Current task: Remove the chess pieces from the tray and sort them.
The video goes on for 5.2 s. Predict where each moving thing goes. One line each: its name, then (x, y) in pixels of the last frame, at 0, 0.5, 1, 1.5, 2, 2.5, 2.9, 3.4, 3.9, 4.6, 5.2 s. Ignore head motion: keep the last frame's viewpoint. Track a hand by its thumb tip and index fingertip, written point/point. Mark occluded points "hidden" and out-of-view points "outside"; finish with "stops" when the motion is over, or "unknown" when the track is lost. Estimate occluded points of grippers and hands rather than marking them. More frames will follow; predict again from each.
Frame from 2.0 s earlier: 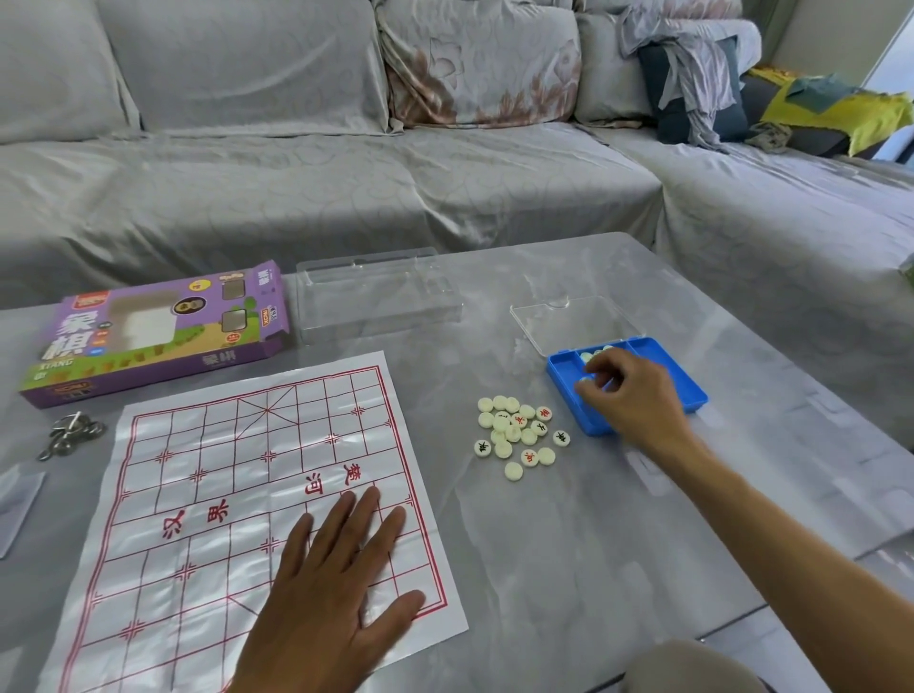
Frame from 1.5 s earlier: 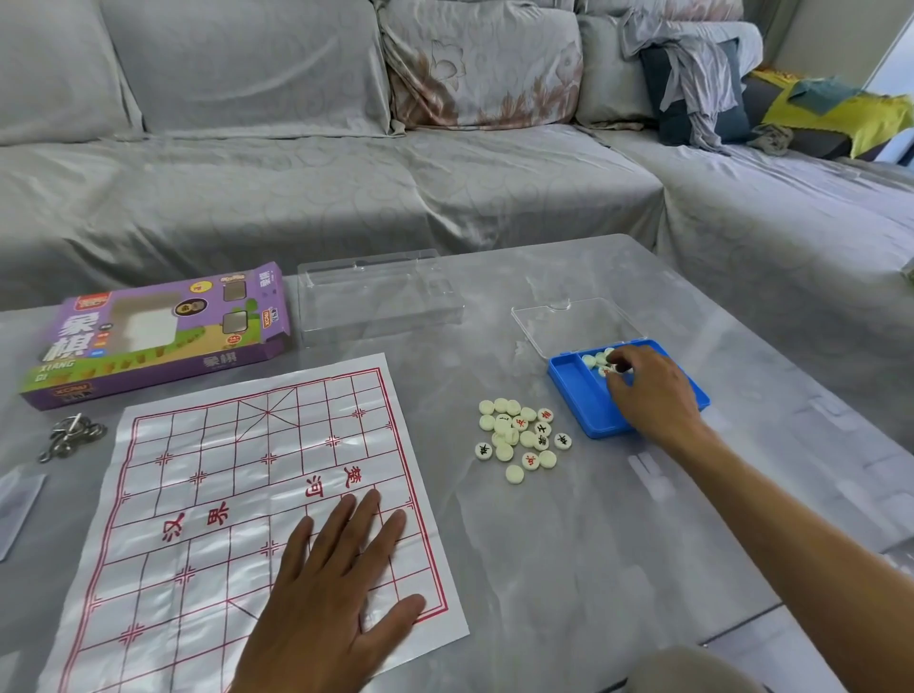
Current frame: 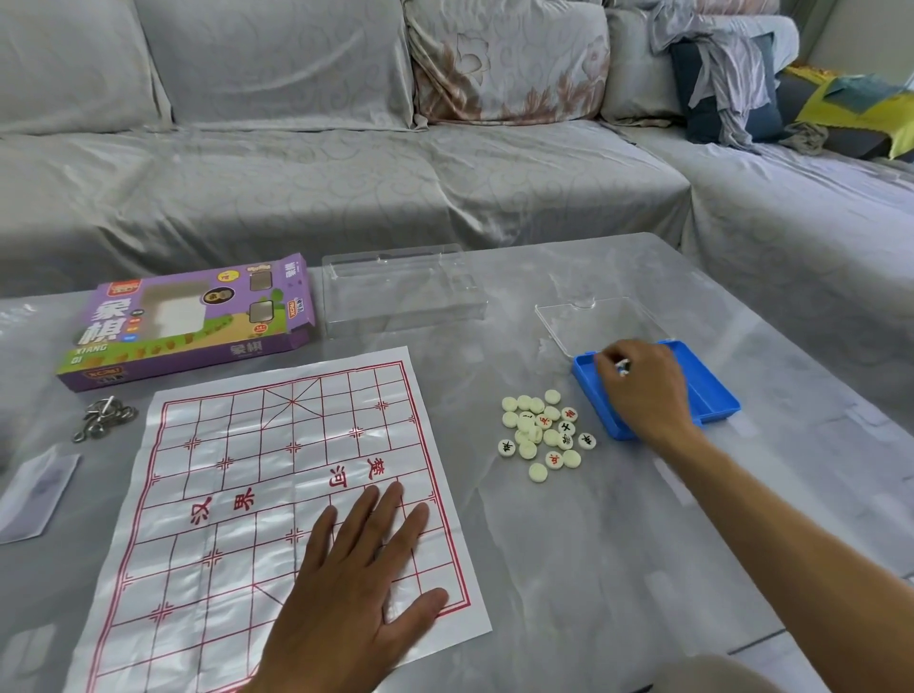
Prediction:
cream round chess piece: hidden hidden hidden hidden (614, 357) (517, 381) stops
right hand: (602, 356)/(597, 364) (629, 370)/(633, 375) (535, 371)/(540, 390) (646, 366)/(646, 381) (615, 359)/(619, 365) (590, 339)/(587, 356) (651, 372)/(644, 372) (643, 366)/(642, 366) (581, 343)/(579, 359) (633, 367)/(630, 375) (534, 358)/(537, 374)

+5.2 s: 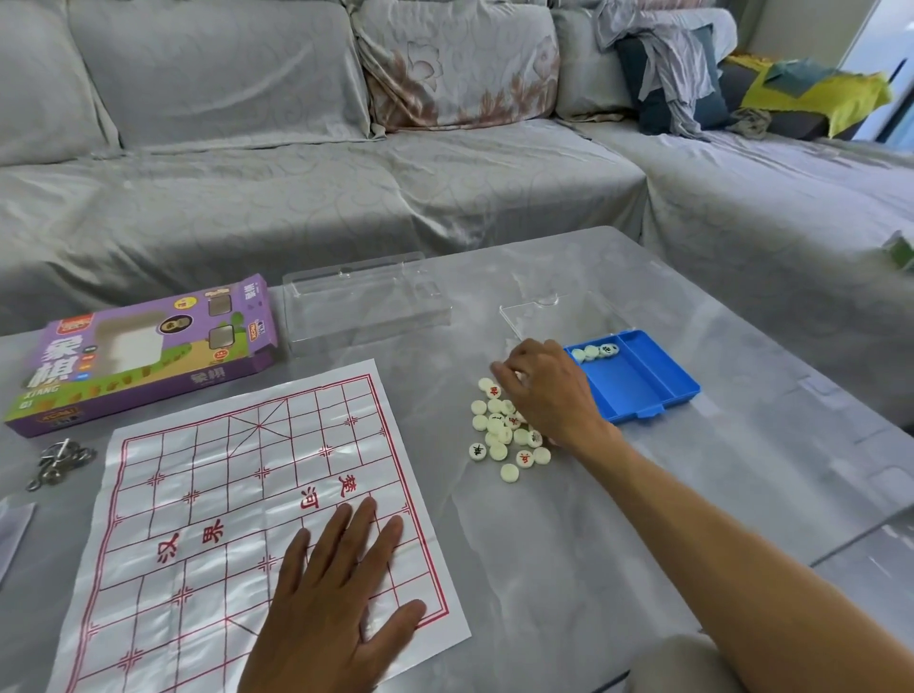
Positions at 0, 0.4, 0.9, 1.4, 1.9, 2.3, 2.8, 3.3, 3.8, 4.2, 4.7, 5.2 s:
right hand: (498, 360)/(503, 376) (587, 358)/(578, 353) (591, 363)/(589, 362) (604, 367)/(601, 369) (490, 376)/(491, 378) (571, 347)/(569, 352) (590, 363)/(597, 354) (578, 355)/(586, 351) (543, 355)/(543, 357) (592, 375)/(588, 360) (583, 355)/(588, 354) (591, 352)/(580, 351)

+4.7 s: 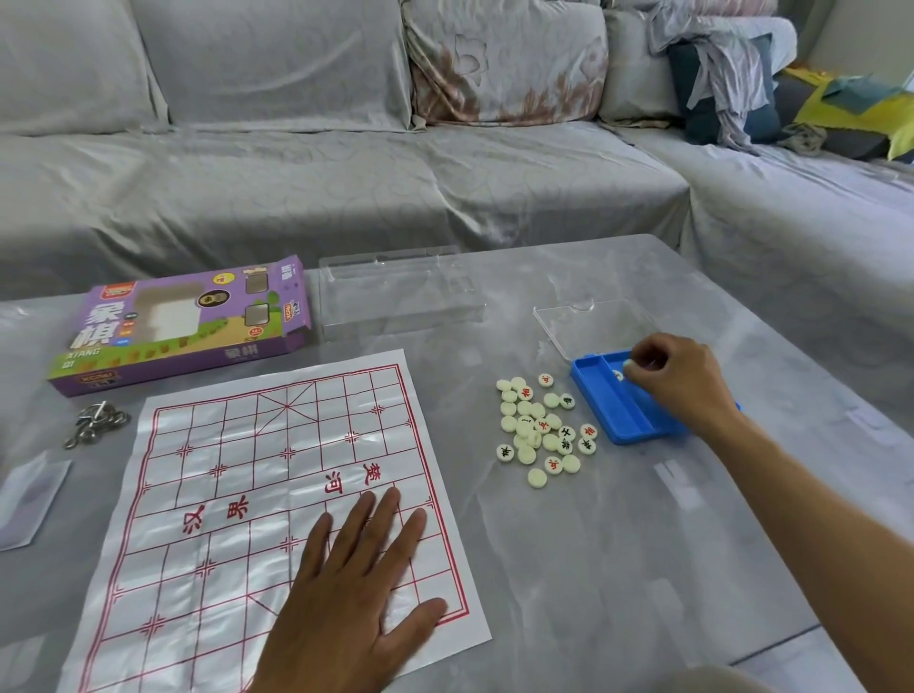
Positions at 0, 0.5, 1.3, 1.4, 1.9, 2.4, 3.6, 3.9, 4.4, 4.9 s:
left hand: (437, 600)/(418, 520) (439, 603)/(418, 526) (439, 598)/(424, 503) (440, 599)/(425, 504) (436, 600)/(421, 517) stops
right hand: (621, 363)/(626, 363) (629, 361)/(616, 360) (576, 351)/(580, 351) (552, 381)/(551, 381) (630, 372)/(633, 373) (620, 372)/(624, 369) (628, 371)/(613, 367) (622, 380)/(613, 368) (545, 391)/(551, 396) (649, 371)/(645, 360)

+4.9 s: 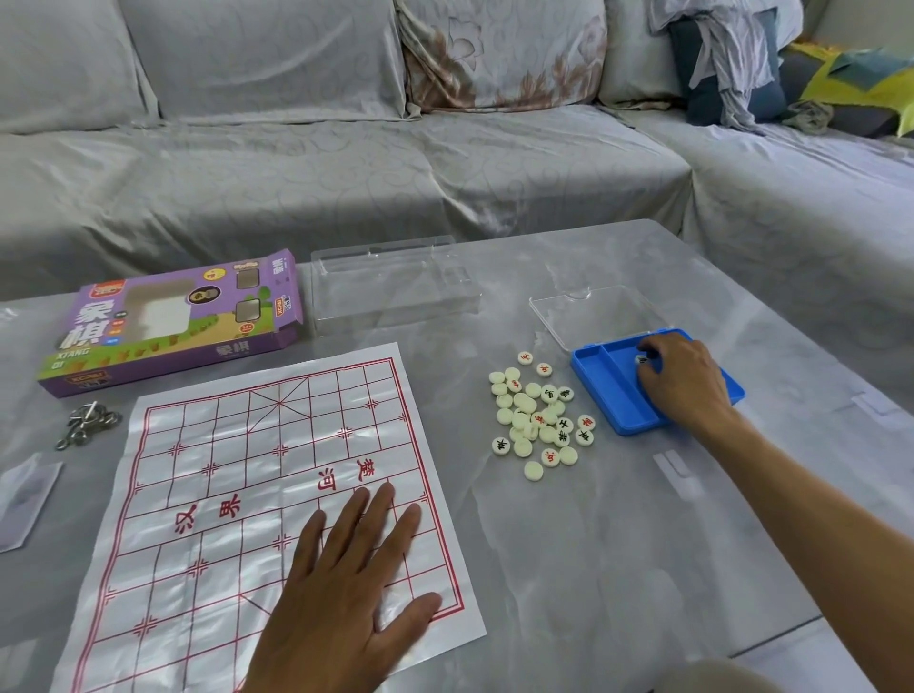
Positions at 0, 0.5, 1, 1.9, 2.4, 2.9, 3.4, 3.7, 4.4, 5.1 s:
blue plastic tray with clear lid: (656, 377) (656, 377) (657, 377) (564, 290) stops
left hand: (431, 594)/(413, 516) (432, 593)/(413, 515) (432, 596)/(413, 516) (436, 599)/(415, 516) (436, 594)/(415, 516) (436, 593)/(416, 514) (437, 595)/(416, 519) (431, 588)/(414, 495) stops
right hand: (649, 359)/(644, 349) (634, 370)/(636, 367) (582, 389)/(583, 392) (540, 315)/(534, 323) (531, 338)/(540, 317) (534, 330)/(542, 321) (488, 392)/(489, 355) (492, 428)/(501, 371) (470, 409)/(501, 355) (545, 440)/(548, 434)

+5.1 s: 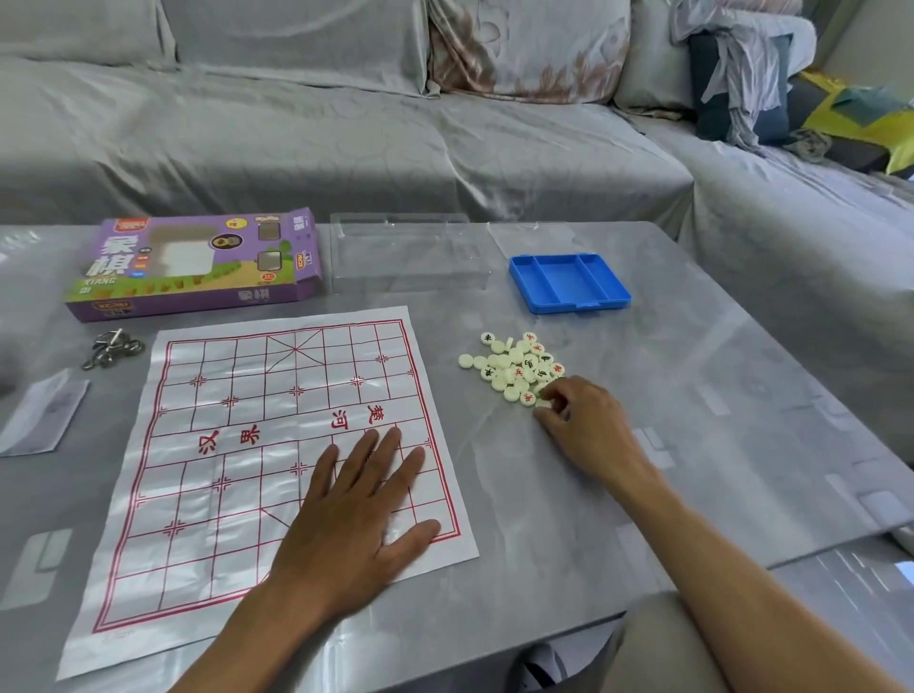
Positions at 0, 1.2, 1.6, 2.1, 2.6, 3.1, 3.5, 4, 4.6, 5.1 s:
red-marked round chess piece: (543, 403) (502, 452) stops
red-marked round chess piece: hidden (527, 396) (506, 475) stops
red-marked round chess piece: hidden hidden hidden hidden hidden hidden hidden (549, 411) (521, 463) (521, 463)
black-marked round chess piece: hidden hidden hidden hidden hidden hidden hidden (536, 396) (535, 398) (639, 428)
right hand: (540, 405)/(543, 402) (525, 402)/(527, 395) (524, 407)/(523, 401) (555, 402)/(551, 401) (574, 398)/(581, 402) (559, 384)/(560, 387) (566, 389)/(566, 364) (557, 417)/(546, 411) (534, 401)/(531, 394) (530, 404)/(523, 375)

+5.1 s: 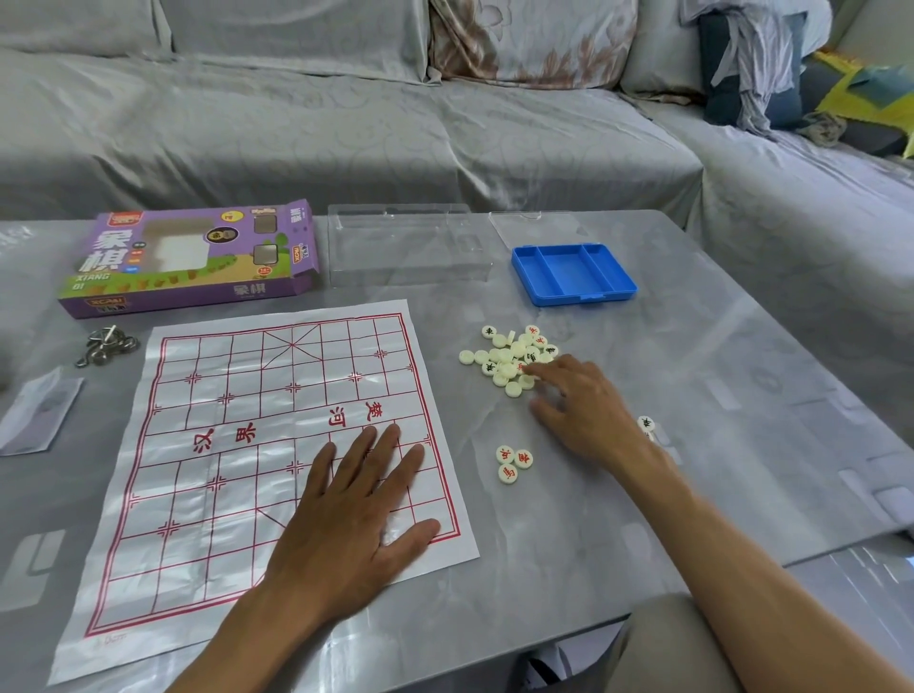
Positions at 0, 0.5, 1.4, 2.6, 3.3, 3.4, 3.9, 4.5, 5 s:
red-marked round chess piece: hidden hidden (542, 432) (509, 450) stops
red-marked round chess piece: hidden hidden hidden (530, 413) (524, 443) stops
black-marked round chess piece: hidden hidden hidden hidden (547, 380) (541, 382) (586, 400) (645, 423) (645, 423)
right hand: (533, 399)/(526, 370) (546, 386)/(542, 382) (544, 419)/(535, 423) (523, 397)/(530, 404) (553, 382)/(551, 372) (542, 385)/(545, 376) (543, 389)/(547, 363) (541, 378)/(536, 377) (531, 383)/(531, 382)

